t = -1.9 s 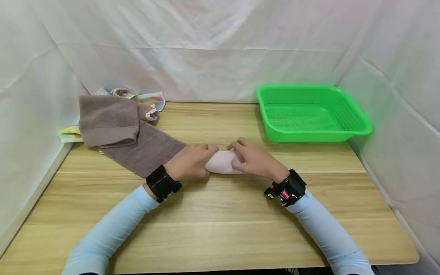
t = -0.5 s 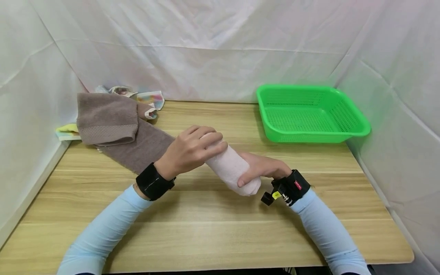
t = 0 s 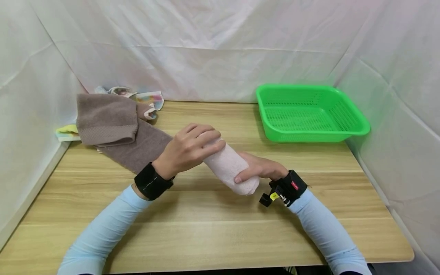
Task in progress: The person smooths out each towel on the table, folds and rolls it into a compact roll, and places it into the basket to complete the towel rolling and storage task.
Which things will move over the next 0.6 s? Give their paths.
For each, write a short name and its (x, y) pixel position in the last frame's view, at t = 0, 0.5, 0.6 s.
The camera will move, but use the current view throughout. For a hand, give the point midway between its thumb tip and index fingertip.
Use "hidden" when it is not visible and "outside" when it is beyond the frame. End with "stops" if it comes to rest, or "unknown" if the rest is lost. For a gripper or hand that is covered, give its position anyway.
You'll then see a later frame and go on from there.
rolled pale pink towel: (228, 165) (233, 140) (248, 126)
left hand: (216, 140) (205, 118) (205, 118)
right hand: (226, 171) (238, 141) (250, 129)

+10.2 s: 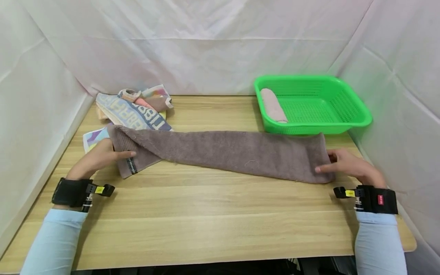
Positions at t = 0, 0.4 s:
gray-brown towel: (221, 150) (231, 154)
left hand: (130, 148) (117, 136)
right hand: (319, 164) (346, 131)

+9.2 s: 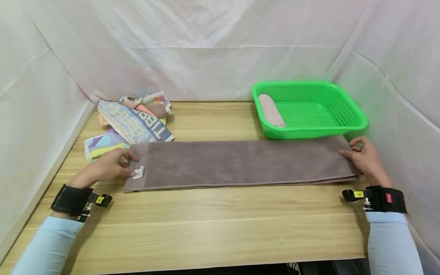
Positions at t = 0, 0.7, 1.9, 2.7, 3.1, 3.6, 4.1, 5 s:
gray-brown towel: (241, 163) (291, 162) (236, 162) (238, 164) (237, 163) (235, 165) (214, 163) (210, 153)
left hand: (135, 169) (178, 166) (188, 150) (185, 144) (193, 143) (192, 155) (169, 172) (172, 167)
right hand: (346, 149) (405, 95) (225, 124) (187, 160) (190, 177) (220, 197) (220, 187) (229, 149)

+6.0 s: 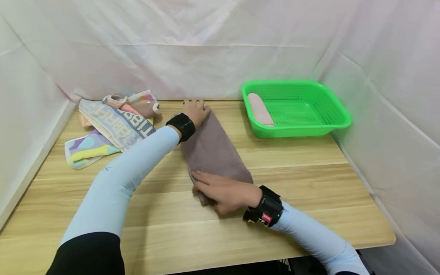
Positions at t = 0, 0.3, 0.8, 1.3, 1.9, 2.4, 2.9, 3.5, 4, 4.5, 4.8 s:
gray-brown towel: (215, 154) (215, 142) (211, 137) (211, 136) (211, 133) stops
left hand: (205, 110) (206, 109) (206, 136) (209, 175) (207, 154) (202, 158) (203, 157) (205, 150) stops
right hand: (204, 198) (196, 172) (217, 169) (224, 170) (224, 160) (223, 156) (225, 159) (223, 156) (219, 147) (223, 156) (227, 156)

